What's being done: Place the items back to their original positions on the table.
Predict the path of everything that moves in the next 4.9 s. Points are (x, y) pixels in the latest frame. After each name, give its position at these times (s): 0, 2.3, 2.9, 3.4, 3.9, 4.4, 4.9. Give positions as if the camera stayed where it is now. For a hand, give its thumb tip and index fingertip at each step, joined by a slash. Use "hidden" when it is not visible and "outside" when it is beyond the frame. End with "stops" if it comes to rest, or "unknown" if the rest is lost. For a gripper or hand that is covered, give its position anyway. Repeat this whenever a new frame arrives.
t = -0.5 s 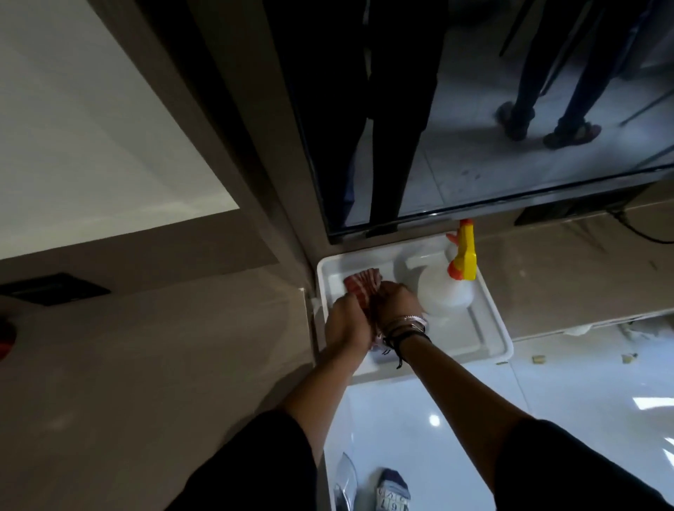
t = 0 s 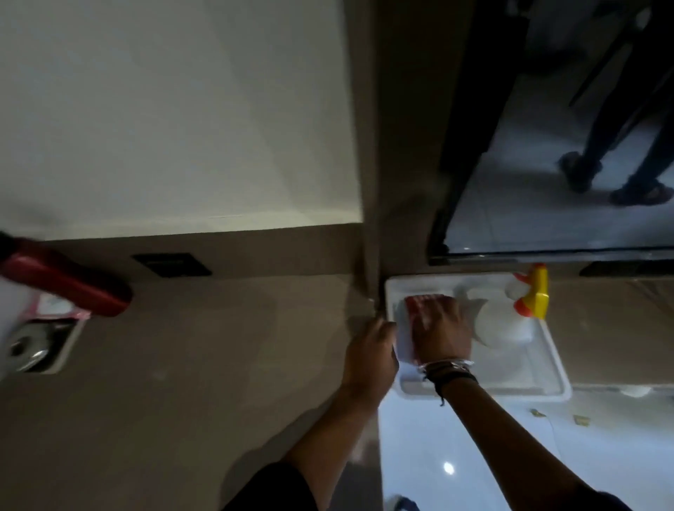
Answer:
red checked cloth: (423, 319) hidden hidden hidden (388, 328) stops
red water bottle: (61, 276) (193, 288) (143, 291) (89, 295) stops
round steel ashtray: (25, 348) (25, 348) (19, 342) (77, 318) (247, 297) (230, 300) (230, 300)
left hand: (384, 353)/(392, 340) (104, 386)/(95, 367) unknown
right hand: (415, 324)/(413, 312) (146, 291)/(163, 279) (15, 368)/(30, 332) (69, 343)/(101, 302) (233, 311)/(270, 292) (90, 331)/(110, 299) (56, 325)/(73, 286)

